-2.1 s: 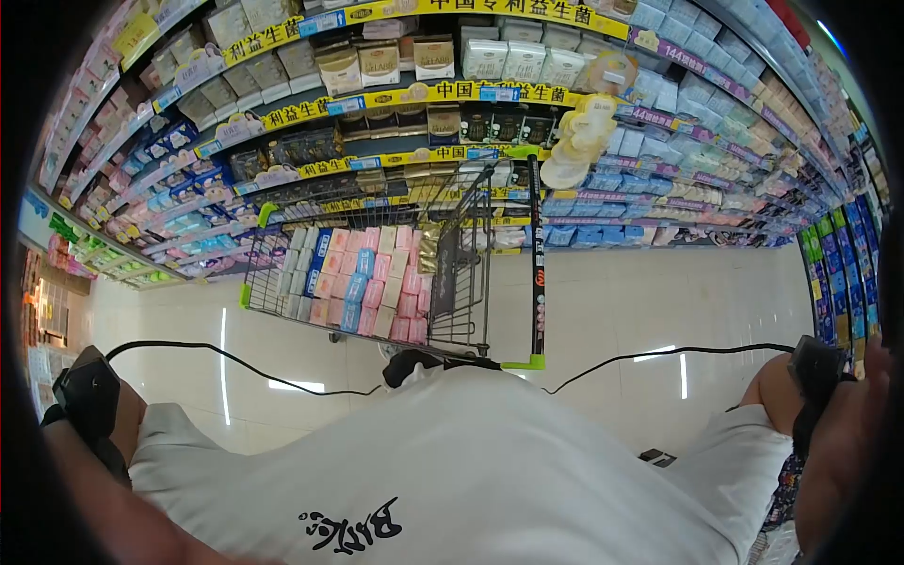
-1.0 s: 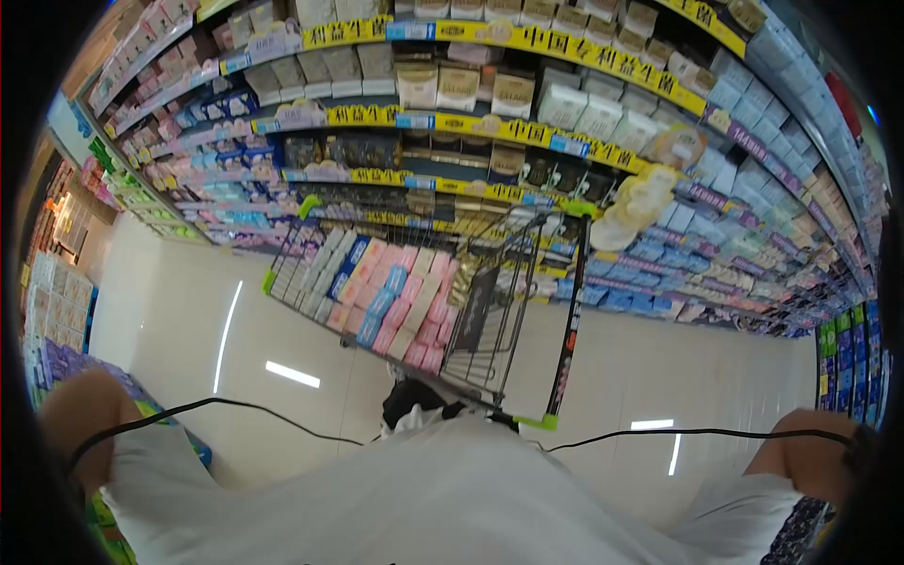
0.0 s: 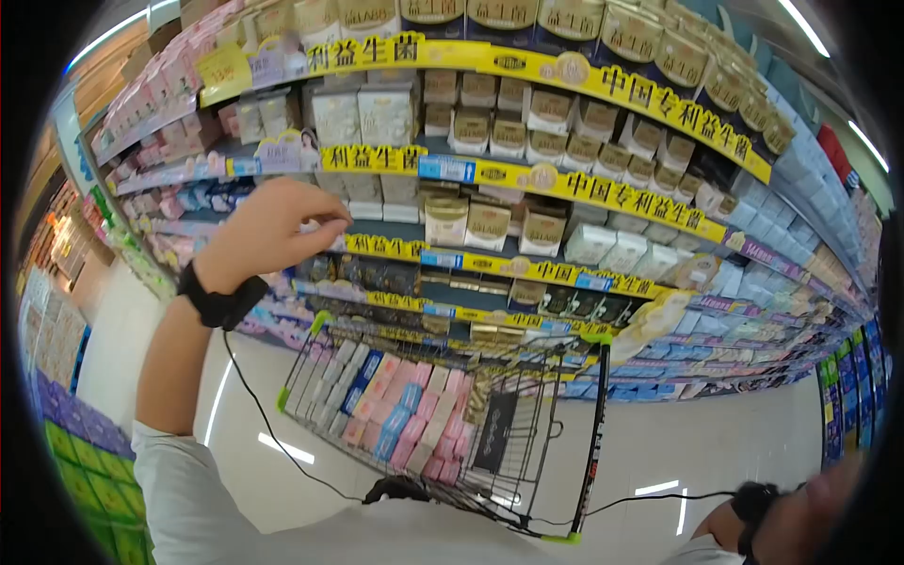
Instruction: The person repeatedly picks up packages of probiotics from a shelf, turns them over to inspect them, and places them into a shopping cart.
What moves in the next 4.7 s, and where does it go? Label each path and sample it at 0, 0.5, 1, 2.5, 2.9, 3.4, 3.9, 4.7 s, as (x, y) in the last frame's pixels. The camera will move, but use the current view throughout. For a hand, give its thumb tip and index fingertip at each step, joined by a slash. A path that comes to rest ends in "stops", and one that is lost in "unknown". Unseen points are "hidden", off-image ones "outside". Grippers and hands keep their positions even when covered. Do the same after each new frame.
gold and white packet: (470, 131) (482, 130) (479, 129) (461, 462) (417, 432) (380, 388) (374, 392) (349, 402)
gold and white packet: (548, 109) (541, 103) (545, 109) (516, 480) (460, 456) (410, 416) (394, 409) (366, 438)
left hand: (336, 229)/(338, 218) (465, 134)/(465, 109) (458, 136)/(459, 105) (468, 489)/(462, 441) (405, 471)/(415, 405) (353, 421)/(364, 353) (354, 384)/(365, 389) (306, 384)/(344, 379)

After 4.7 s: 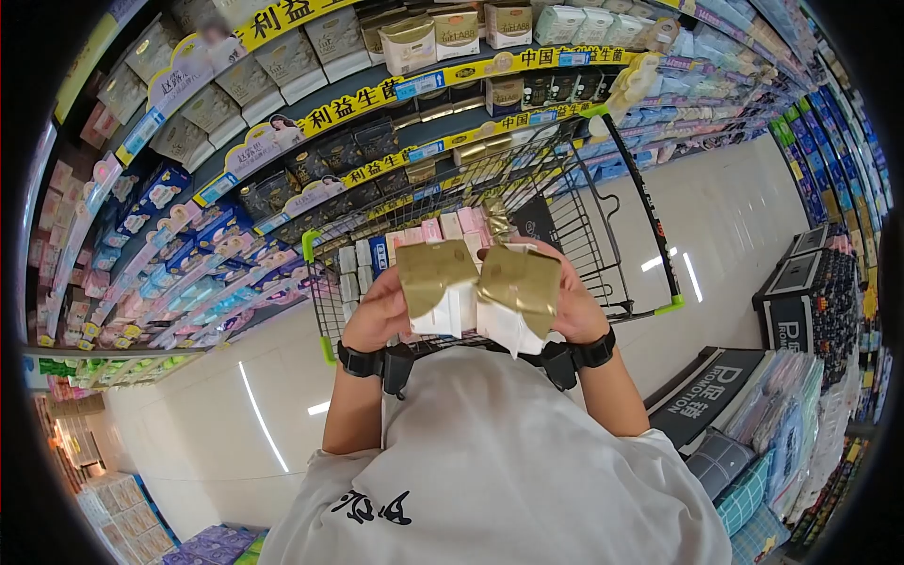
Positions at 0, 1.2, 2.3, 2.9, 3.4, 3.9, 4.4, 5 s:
gold and white packet: (436, 285) (413, 258) (444, 266) (479, 275) (500, 255) (520, 248) stops
gold and white packet: (517, 295) (489, 250) (490, 259) (512, 271) (530, 263) (516, 280) stops
left hand: (396, 291)/(425, 257) (406, 272)/(409, 257) (428, 262)/(444, 257) (474, 270)/(472, 254) (497, 263)/(510, 240) (518, 248)/(529, 246) (515, 255)/(529, 254) (513, 249)/(524, 244)
right hand: (544, 289)/(508, 237) (497, 279)/(507, 259) (506, 263)/(515, 232) (510, 280)/(533, 244) (530, 275)/(545, 249) (510, 283)/(525, 281) (519, 281)/(526, 288) (518, 284)/(517, 290)

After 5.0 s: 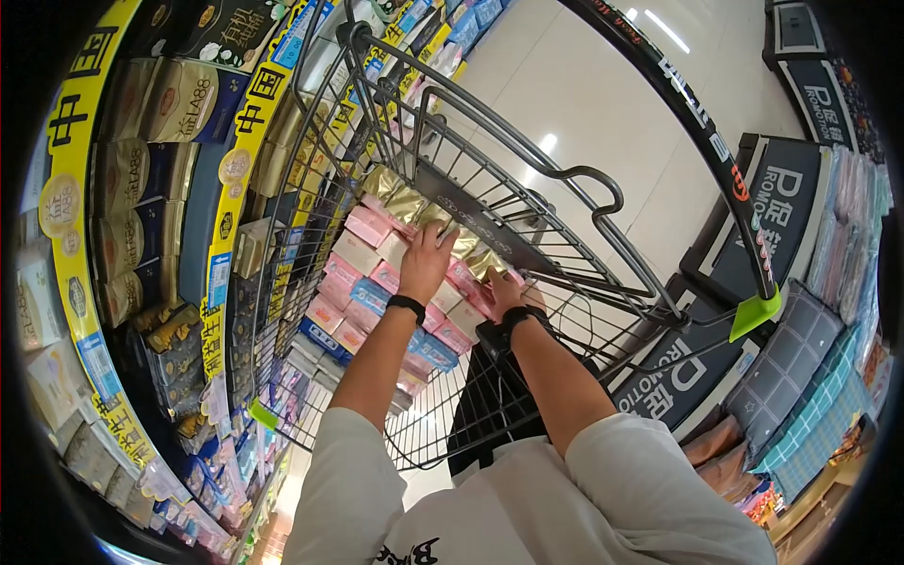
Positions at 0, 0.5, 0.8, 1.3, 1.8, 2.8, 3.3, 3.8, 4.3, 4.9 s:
left hand: (445, 250)/(455, 231) (446, 249)/(446, 250) (444, 260)/(435, 249) (272, 415)/(276, 385) unknown
right hand: (489, 266)/(493, 266) (473, 256)/(474, 263) (467, 258)/(471, 260) (486, 311)/(474, 285) unknown

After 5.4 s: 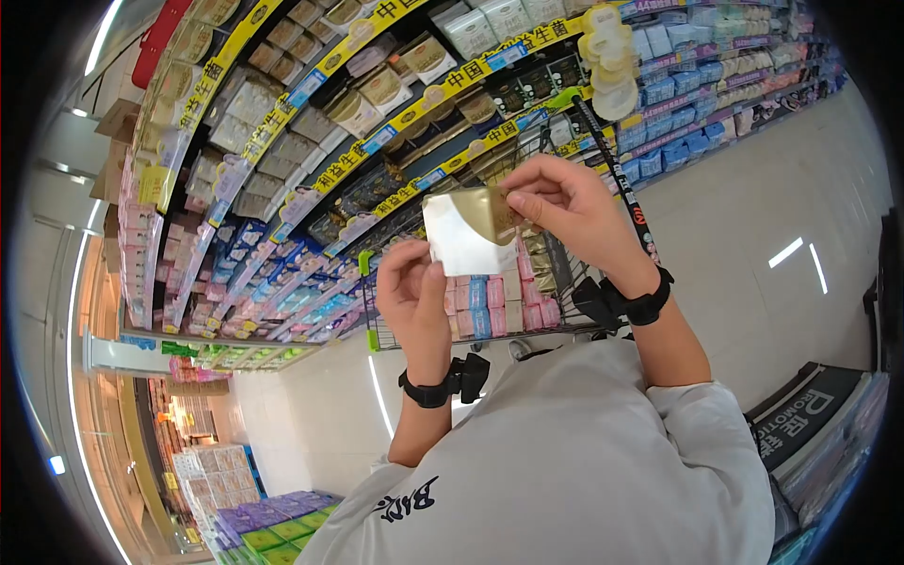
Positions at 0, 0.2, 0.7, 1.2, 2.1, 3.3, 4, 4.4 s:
gold and white packet: (470, 230) (467, 244) (429, 249) (451, 252) (396, 248) (318, 265) (500, 275) (538, 293)
left hand: (432, 259)/(419, 241) (462, 288)/(438, 276) (379, 279)/(385, 260) (428, 269)/(439, 248) (376, 284)/(369, 279) (310, 283)/(304, 279) (488, 273)/(499, 276) (535, 284)/(543, 287)
right hand: (515, 200)/(506, 189) (502, 213)/(480, 195) (471, 227)/(467, 221) (453, 214)/(477, 220) (431, 236)/(424, 218) (344, 252)/(346, 244) (497, 275)/(524, 269) (533, 306)/(545, 302)

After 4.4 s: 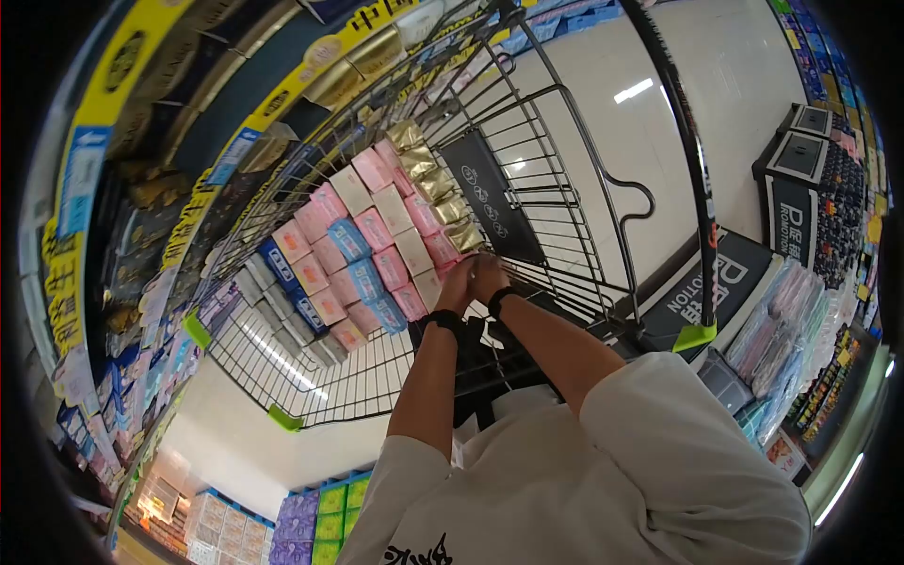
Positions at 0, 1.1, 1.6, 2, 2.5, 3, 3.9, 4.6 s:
gold and white packet: (473, 268) (474, 246) (480, 265) (480, 265) (480, 265) (480, 265) (480, 265) hidden
left hand: (471, 262)/(480, 261) (466, 259)/(459, 245) (306, 308)/(322, 277) (152, 512)/(140, 488) unknown
right hand: (466, 282)/(476, 266) (470, 276)/(469, 258) (518, 259)/(508, 264) (809, 379)/(793, 329) unknown

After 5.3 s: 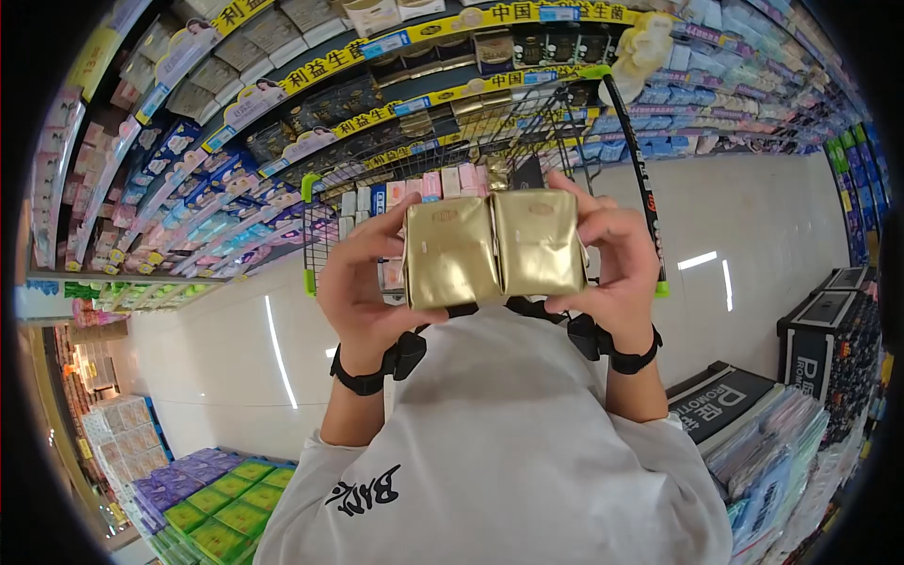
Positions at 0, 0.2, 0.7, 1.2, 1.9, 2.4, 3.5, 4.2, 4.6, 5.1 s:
gold and white packet: (451, 253) (512, 242) (575, 248) (574, 256) (540, 270) (530, 265) (565, 261) (567, 278) (514, 253) (506, 238)
gold and white packet: (538, 243) (586, 238) (635, 247) (638, 253) (596, 254) (597, 250) (635, 254) (628, 269) (562, 237) (573, 220)
left hand: (456, 317)/(395, 241) (526, 297)/(474, 228) (575, 214)/(589, 203) (588, 231)/(602, 199) (580, 264)/(563, 211) (555, 253)/(532, 210) (603, 292)/(562, 204) (600, 305)/(575, 233) (515, 237)/(533, 230) (485, 239)/(504, 219)
right hand: (536, 307)/(581, 237) (599, 281)/(623, 233) (659, 230)/(655, 208) (679, 266)/(655, 200) (612, 258)/(590, 206) (631, 248)/(596, 196) (667, 284)/(651, 199) (646, 296)/(637, 242) (581, 214)/(558, 210) (601, 201)/(567, 199)

